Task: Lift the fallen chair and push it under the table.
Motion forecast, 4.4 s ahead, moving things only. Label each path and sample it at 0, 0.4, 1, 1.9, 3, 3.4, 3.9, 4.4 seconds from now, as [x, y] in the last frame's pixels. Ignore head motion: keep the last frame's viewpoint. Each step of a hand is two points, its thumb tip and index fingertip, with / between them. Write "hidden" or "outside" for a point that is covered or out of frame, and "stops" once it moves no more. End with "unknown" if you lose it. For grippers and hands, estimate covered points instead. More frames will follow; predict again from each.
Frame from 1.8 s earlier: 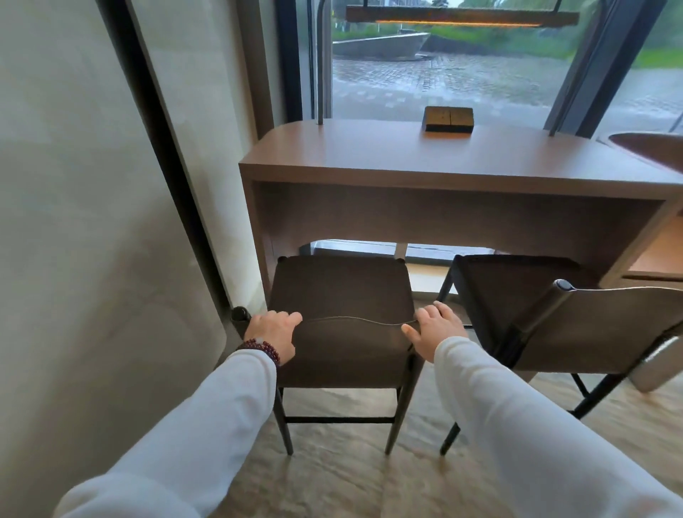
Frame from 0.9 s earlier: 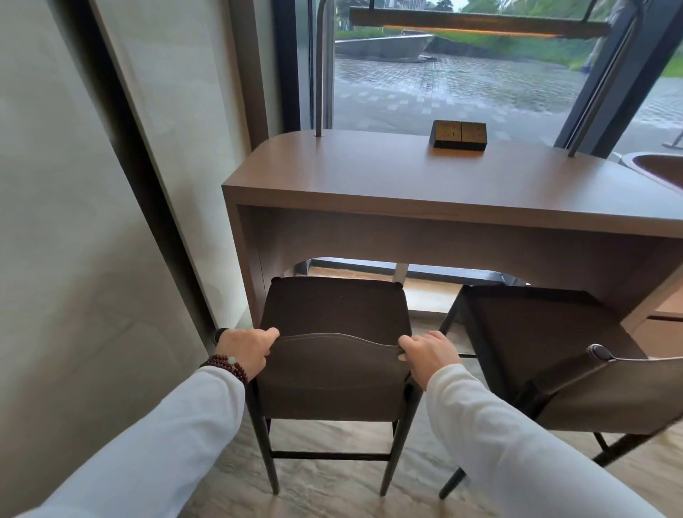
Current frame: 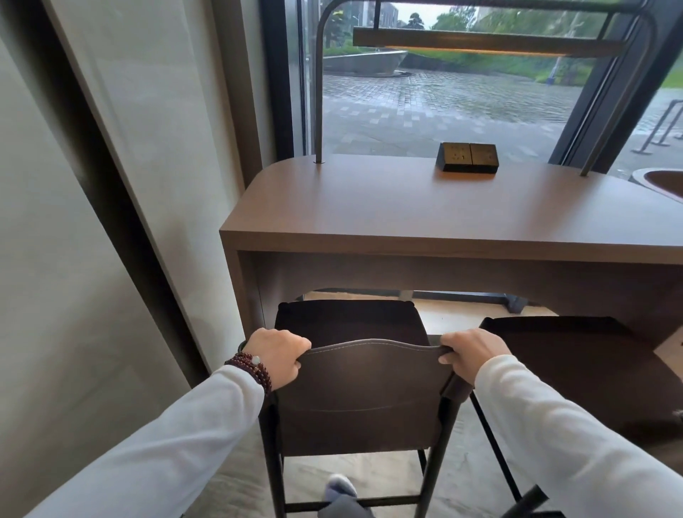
dark brown bar chair: [357, 390] [357, 384] [356, 349] [353, 348] [364, 331] [355, 332] stops
dark brown bar chair: [603, 395] [603, 395] [603, 395] [603, 395] [603, 395] [603, 395] [603, 395] [594, 416]
left hand: [302, 348]/[303, 346] [298, 347]/[299, 346] [306, 317]/[309, 314] [279, 288]/[283, 303] [339, 283]/[339, 311] [507, 333]/[502, 357] [682, 393]/[677, 401] outside/[680, 418]
right hand: [443, 344]/[452, 354] [434, 350]/[439, 358] [430, 323]/[425, 326] [441, 303]/[437, 316] [467, 289]/[459, 302] [604, 333]/[597, 332] outside outside

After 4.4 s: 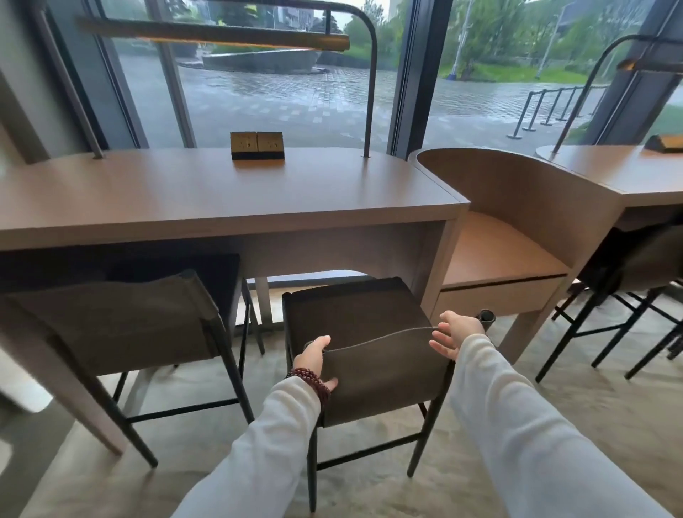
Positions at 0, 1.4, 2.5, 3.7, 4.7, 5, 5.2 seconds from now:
dark brown bar chair: [371, 363] [353, 353] [319, 307] [315, 301] [317, 294] stops
left hand: [330, 335]/[323, 347] [301, 323]/[294, 330] [259, 261]/[249, 275] [259, 259]/[248, 273] [273, 244]/[261, 237] [377, 265]/[366, 249] [458, 281]/[435, 255]
right hand: [442, 318]/[440, 320] [441, 304]/[440, 307] [381, 257]/[381, 264] [378, 250]/[377, 260] [399, 256]/[396, 263] [483, 278]/[477, 281] [568, 305]/[560, 304]

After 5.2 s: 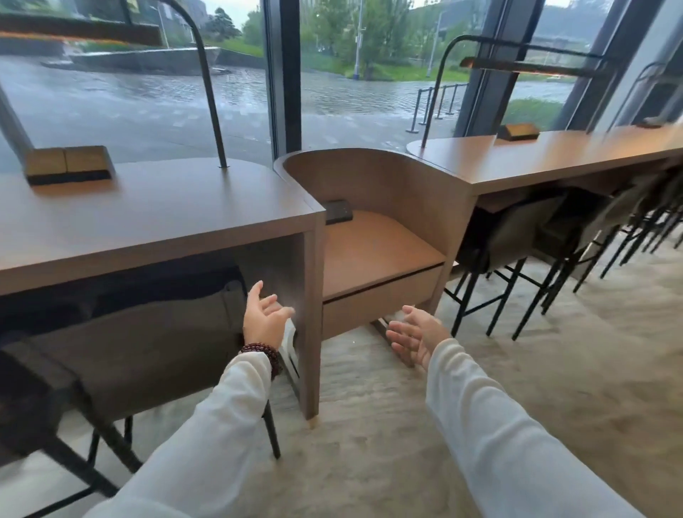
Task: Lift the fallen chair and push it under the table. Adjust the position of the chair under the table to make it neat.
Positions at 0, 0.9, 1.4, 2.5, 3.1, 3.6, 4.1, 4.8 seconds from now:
left hand: [288, 311]/[264, 283] [524, 248]/[502, 229] [573, 239]/[554, 228] [551, 198]/[540, 204] [527, 199]/[515, 208] [532, 196]/[524, 207] [531, 202]/[521, 210] [602, 187]/[583, 200]
right hand: [405, 315]/[399, 314] [615, 274]/[608, 274] [664, 258]/[659, 260] [613, 195]/[608, 198] [563, 191]/[558, 193] [554, 197]/[549, 198] [556, 202]/[550, 202] [620, 176]/[615, 174]

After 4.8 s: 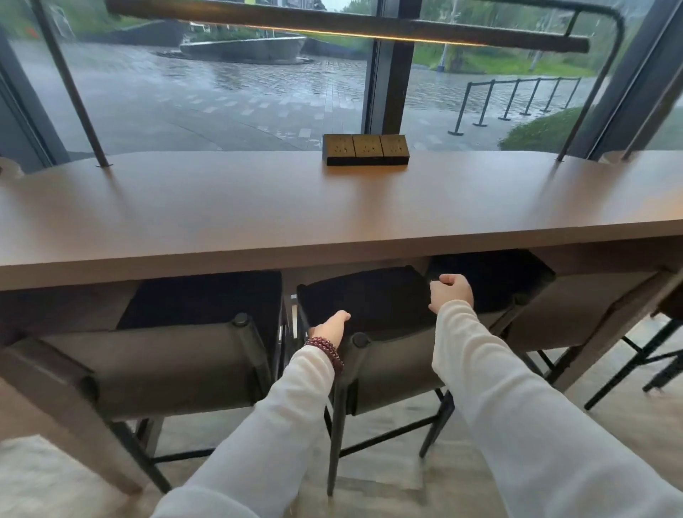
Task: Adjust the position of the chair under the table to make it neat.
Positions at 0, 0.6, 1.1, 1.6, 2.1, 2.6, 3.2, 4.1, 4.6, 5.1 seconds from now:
dark brown bar chair: [390, 352] [400, 349] [400, 350] [373, 343] [369, 342] [375, 338] [364, 341] stops
dark brown bar chair: [550, 304] [550, 304] [550, 304] [550, 304] [550, 304] [550, 304] [550, 304] [560, 303] [569, 302] [573, 311]
left hand: [350, 313]/[328, 327] [379, 326]/[356, 347] [366, 343]/[346, 347] [326, 321]/[307, 323] [321, 318]/[302, 320] [351, 296]/[352, 316] [538, 284]/[521, 303] [538, 275]/[520, 281] [545, 282]/[526, 286] [550, 293]/[531, 295]
right hand: [437, 289]/[440, 278] [496, 306]/[510, 309] [499, 289]/[490, 303] [465, 292]/[460, 301] [461, 293]/[454, 303] [476, 290]/[464, 308] [638, 302]/[619, 324] [646, 260]/[638, 277] [643, 267]/[639, 279] [642, 283]/[628, 288]

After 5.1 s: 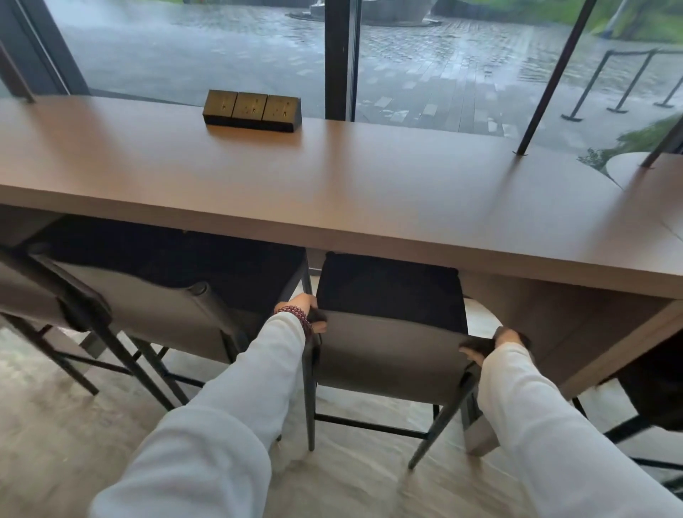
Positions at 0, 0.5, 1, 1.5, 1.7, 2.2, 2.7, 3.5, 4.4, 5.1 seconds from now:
dark brown bar chair: [160, 304] [160, 304] [160, 304] [157, 303] [147, 301] [136, 300] [112, 304] hidden hidden hidden
dark brown bar chair: [386, 344] [387, 343] [381, 342] [392, 342] [393, 342] [405, 345] [380, 330] stops
dark brown bar chair: [660, 379] [660, 379] [660, 379] [660, 379] [660, 379] [660, 379] [660, 379] [660, 379] [660, 379] outside
left hand: [317, 308]/[309, 305] [320, 307]/[308, 306] [287, 278]/[282, 305] [195, 272]/[191, 285] [204, 283]/[207, 289] [212, 287]/[205, 294] [258, 256]/[259, 253] outside outside outside
right hand: [498, 337]/[495, 340] [487, 327]/[497, 345] [440, 316]/[434, 336] [301, 295]/[299, 306] [296, 300]/[303, 310] [302, 300]/[307, 313] [372, 317]/[372, 327] outside outside outside

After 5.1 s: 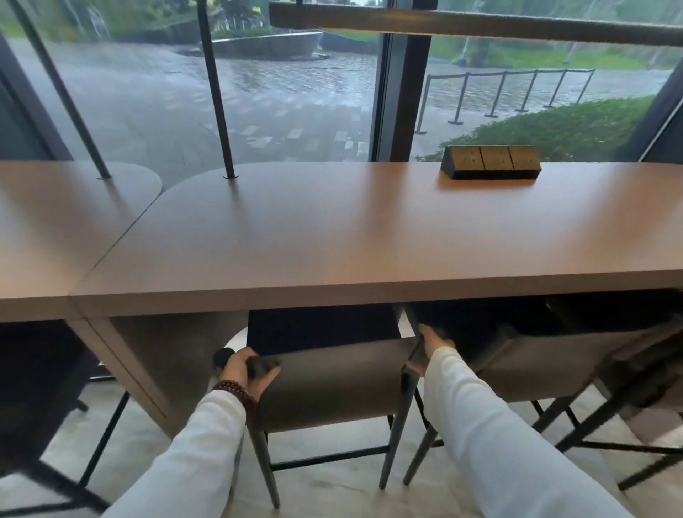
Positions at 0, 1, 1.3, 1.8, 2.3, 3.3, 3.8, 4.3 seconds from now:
dark brown bar chair: [326, 374] [321, 379] [322, 374] [280, 379] stops
dark brown bar chair: [528, 355] [528, 355] [528, 355] [528, 355] [529, 356] [517, 367] [524, 369] [518, 368]
left hand: [261, 353]/[259, 355] [244, 356]/[245, 359] [272, 343]/[271, 351] [495, 373]/[477, 376] [545, 325]/[513, 337] unknown
right hand: [413, 327]/[426, 337] [409, 345]/[413, 351] [423, 343]/[424, 351] [587, 376]/[580, 380] [634, 334]/[627, 343] [619, 346]/[610, 339] [618, 340]/[610, 344] outside

